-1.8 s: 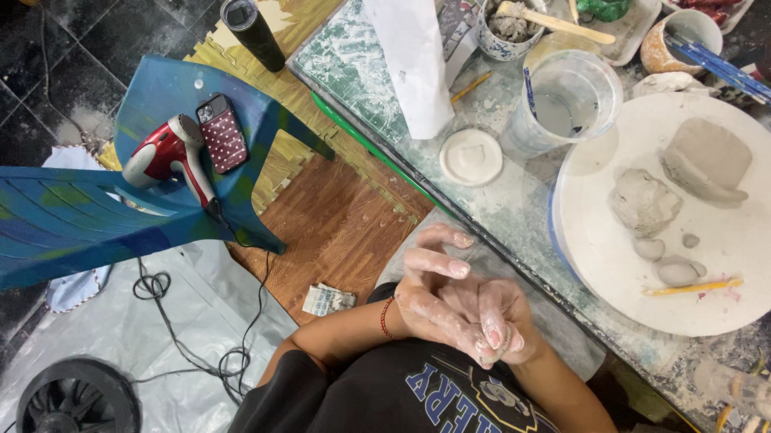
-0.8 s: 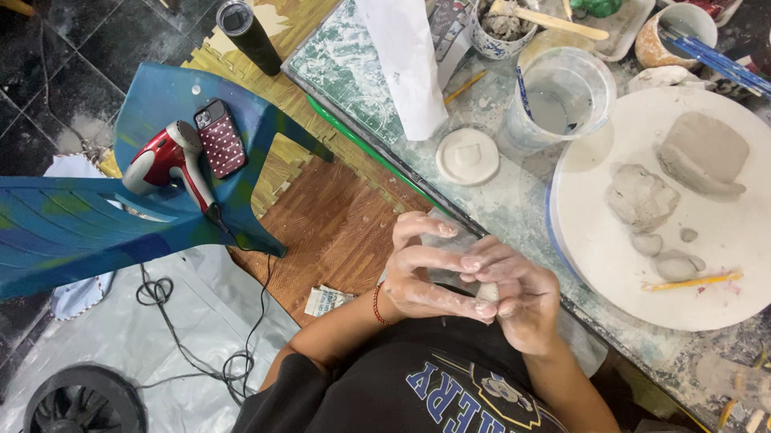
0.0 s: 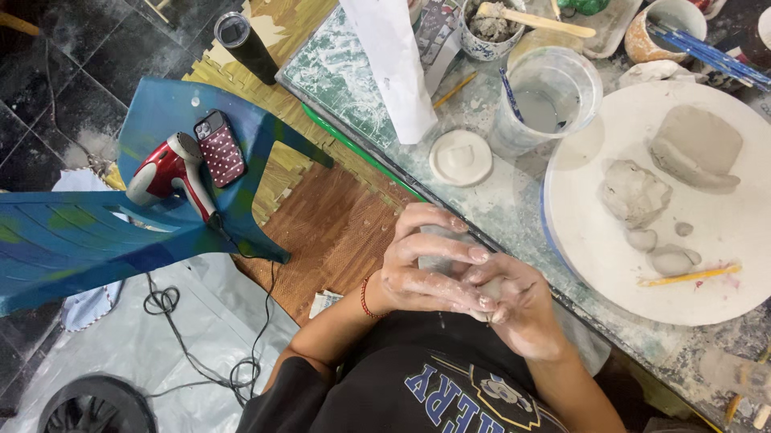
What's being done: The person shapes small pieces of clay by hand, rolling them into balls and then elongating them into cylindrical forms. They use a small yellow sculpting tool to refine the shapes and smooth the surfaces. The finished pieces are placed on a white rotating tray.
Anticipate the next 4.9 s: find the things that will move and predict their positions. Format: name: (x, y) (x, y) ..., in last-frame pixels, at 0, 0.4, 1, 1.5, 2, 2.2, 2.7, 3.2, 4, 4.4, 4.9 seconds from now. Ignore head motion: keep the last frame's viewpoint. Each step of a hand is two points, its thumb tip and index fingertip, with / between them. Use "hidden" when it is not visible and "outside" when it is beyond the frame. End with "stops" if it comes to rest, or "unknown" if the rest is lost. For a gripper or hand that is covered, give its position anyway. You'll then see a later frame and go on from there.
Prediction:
small elongated clay piece: (489, 296) (493, 308) (549, 299) (553, 306) (546, 301) (544, 299) (538, 294) (545, 290) (525, 272) (537, 286) (531, 285)
left hand: (479, 312)/(478, 299) (488, 329)/(492, 319) (532, 324)/(548, 258) (541, 319)/(545, 288) (537, 333)/(539, 308) (536, 329)/(538, 303) (530, 294)/(543, 278) (534, 297)/(553, 276) (513, 282)/(522, 263) (523, 295)/(525, 276) (531, 295)/(530, 273)
right hand: (499, 312)/(474, 281) (492, 340)/(479, 296) (548, 316)/(562, 272) (562, 328)/(572, 290) (549, 329)/(558, 304) (549, 324)/(556, 300) (530, 316)/(559, 286) (545, 306)/(558, 292) (551, 296)/(554, 261) (553, 289)/(542, 273) (539, 301)/(543, 279)

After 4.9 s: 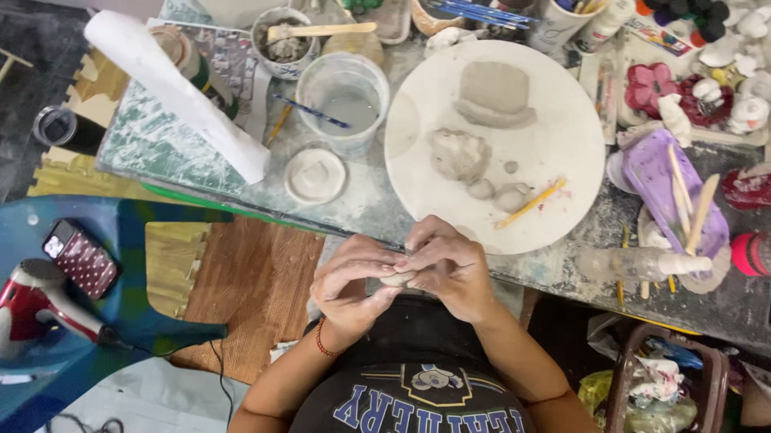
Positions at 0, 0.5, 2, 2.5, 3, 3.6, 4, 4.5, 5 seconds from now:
small elongated clay piece: (398, 278) (416, 253) (425, 238) (424, 233) (422, 237) (423, 252) (413, 253) (424, 245) (427, 269)
smooth oval clay ball: (510, 200) (510, 200) (452, 233) (453, 230) (450, 233) (451, 245) (442, 251) (451, 250) (455, 260)
small curved clay piece: (523, 189) hidden (475, 238) (475, 237) (472, 241) (473, 249) (466, 258) (472, 264) (475, 261)
left hand: (401, 286)/(391, 268) (417, 264)/(410, 248) (431, 249)/(422, 223) (425, 241)/(419, 219) (430, 256)/(420, 229) (422, 271)/(413, 257) (421, 295)/(401, 237) (423, 261)/(418, 235) (407, 305)/(413, 278)
right hand: (409, 289)/(408, 267) (512, 225)/(526, 177) (449, 249)/(470, 214) (448, 247)/(470, 216) (445, 248)/(466, 217) (452, 261)/(476, 227) (442, 266)/(471, 240) (445, 263)/(479, 242) (458, 275)/(473, 239)

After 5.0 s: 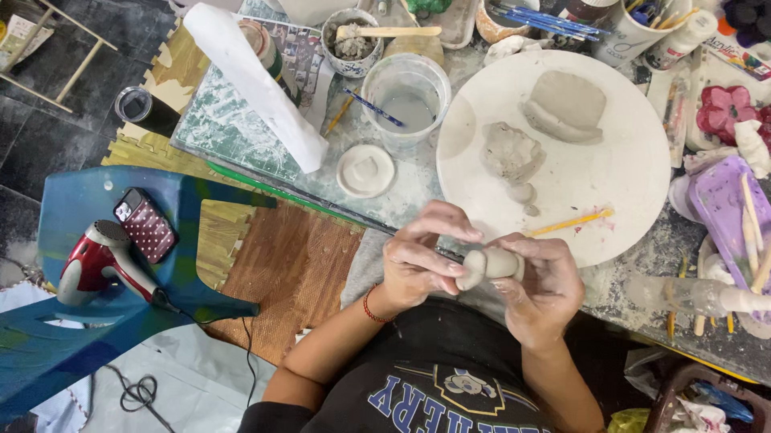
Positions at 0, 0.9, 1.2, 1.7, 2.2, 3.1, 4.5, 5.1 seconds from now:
small elongated clay piece: (471, 269) (457, 272) (450, 272) (450, 275) (454, 281) (455, 273) (466, 260) (456, 262)
smooth oval clay ball: (500, 263) (485, 269) (479, 267) (480, 273) (483, 277) (483, 271) (492, 268) (484, 262)
small curved clay piece: (519, 268) (508, 279) (501, 274) (501, 280) (505, 283) (505, 279) (514, 281) (505, 271)
left hand: (449, 300)/(458, 275) (445, 308)/(452, 268) (442, 305)/(449, 266) (449, 301)/(449, 272) (443, 308)/(450, 277) (458, 301)/(457, 268) (465, 280)/(459, 250) (469, 292)/(461, 249)
right hand: (501, 279)/(520, 246) (480, 287)/(511, 254) (470, 288)/(502, 249) (477, 289)/(508, 257) (483, 289)/(505, 257) (482, 284)/(505, 255) (489, 279)/(515, 253) (483, 278)/(506, 248)

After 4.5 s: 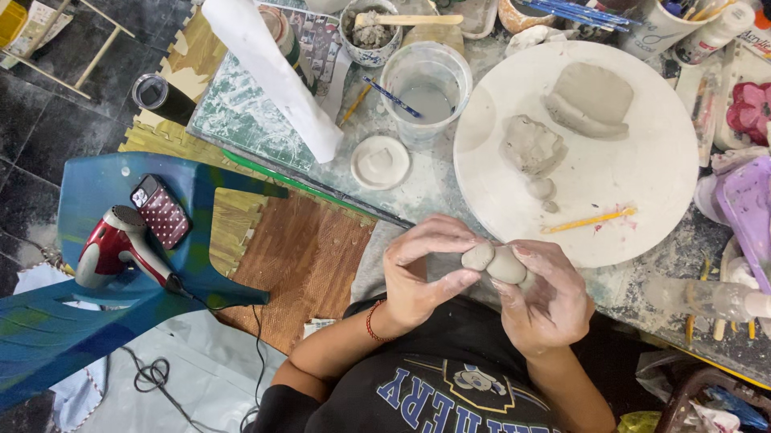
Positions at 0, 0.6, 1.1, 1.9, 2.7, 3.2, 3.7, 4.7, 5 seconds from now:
small elongated clay piece: (478, 256) (468, 258) (447, 274) (448, 273) (490, 213) (480, 236) (472, 231) hidden hidden
smooth oval clay ball: (506, 265) (498, 258) (475, 274) (478, 271) (520, 217) (504, 231) (498, 234) (508, 247) (512, 245)
small curved clay piece: (528, 279) (519, 268) (498, 281) (501, 281) (541, 225) (528, 239) (519, 244) (529, 246) (532, 246)
left hand: (477, 277)/(471, 246) (481, 289)/(474, 245) (458, 301)/(445, 278) (466, 299)/(457, 258) (475, 241)/(468, 193) (493, 242)/(494, 212) (491, 254)/(487, 203) (502, 267)/(512, 234) (505, 258)/(520, 227)
right hand: (502, 276)/(530, 250) (496, 275)/(521, 244) (479, 292)/(497, 258) (479, 288)/(500, 255) (509, 236)/(540, 206) (485, 243)/(522, 215) (496, 248)/(524, 220) (568, 259)/(521, 205) (539, 275)/(561, 225)

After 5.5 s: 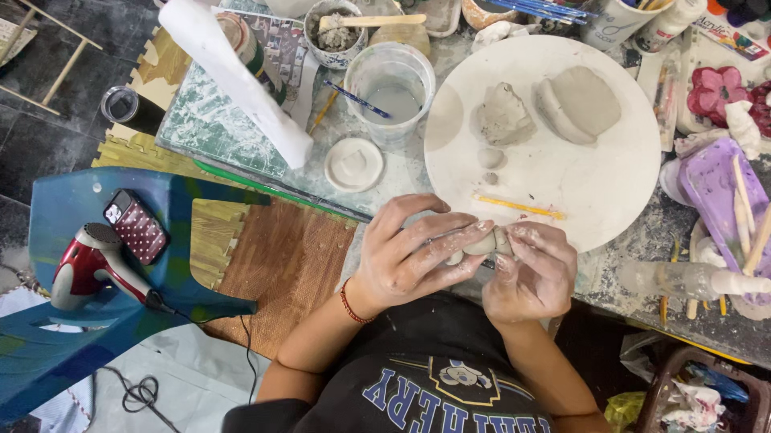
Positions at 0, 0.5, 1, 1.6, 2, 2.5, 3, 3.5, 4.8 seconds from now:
small elongated clay piece: (454, 257) (457, 257) (462, 260) (462, 271) (465, 271) (478, 279) (477, 281) (460, 263) (453, 258)
smooth oval clay ball: (479, 243) (484, 248) (488, 254) (489, 260) (491, 258) (498, 262) (497, 264) (488, 256) (479, 253)
small curved clay piece: (502, 242) (507, 250) (512, 258) (513, 264) (516, 258) (524, 256) (524, 260) (511, 259) (526, 240)
left hand: (478, 254)/(485, 224) (479, 258)/(487, 227) (486, 266)/(495, 232) (488, 271)/(496, 241) (491, 267)/(495, 236) (498, 266)/(501, 241) (498, 266)/(500, 240) (485, 271)/(484, 242) (481, 271)/(484, 238)
right hand: (502, 258)/(518, 242) (496, 274)/(526, 241) (499, 279)/(519, 260) (499, 279)/(522, 261) (504, 279)/(529, 245) (508, 271)/(535, 248) (505, 274)/(533, 251) (516, 294)/(519, 257) (532, 253)/(541, 235)

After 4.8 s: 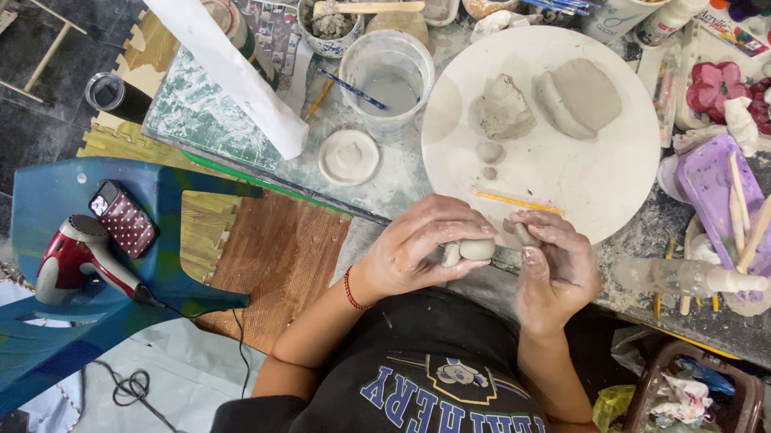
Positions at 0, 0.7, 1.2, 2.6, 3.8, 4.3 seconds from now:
small elongated clay piece: (451, 254) (448, 237) (462, 250) (456, 267) hidden hidden
smooth oval clay ball: (477, 249) (474, 232) (483, 253) (472, 282) hidden (492, 217)
small curved clay piece: (525, 236) (574, 200) hidden (558, 188) (508, 251) (476, 205)
left hand: (479, 266)/(483, 234) (476, 249)/(485, 218) (475, 273)/(474, 205) (473, 302)/(502, 237) (508, 270)/(515, 235) (481, 222)/(482, 186)
right hand: (530, 249)/(539, 230) (574, 199)/(582, 184) (473, 287)/(487, 240) (480, 304)/(495, 260) (529, 252)/(527, 239) (708, 285)/outside

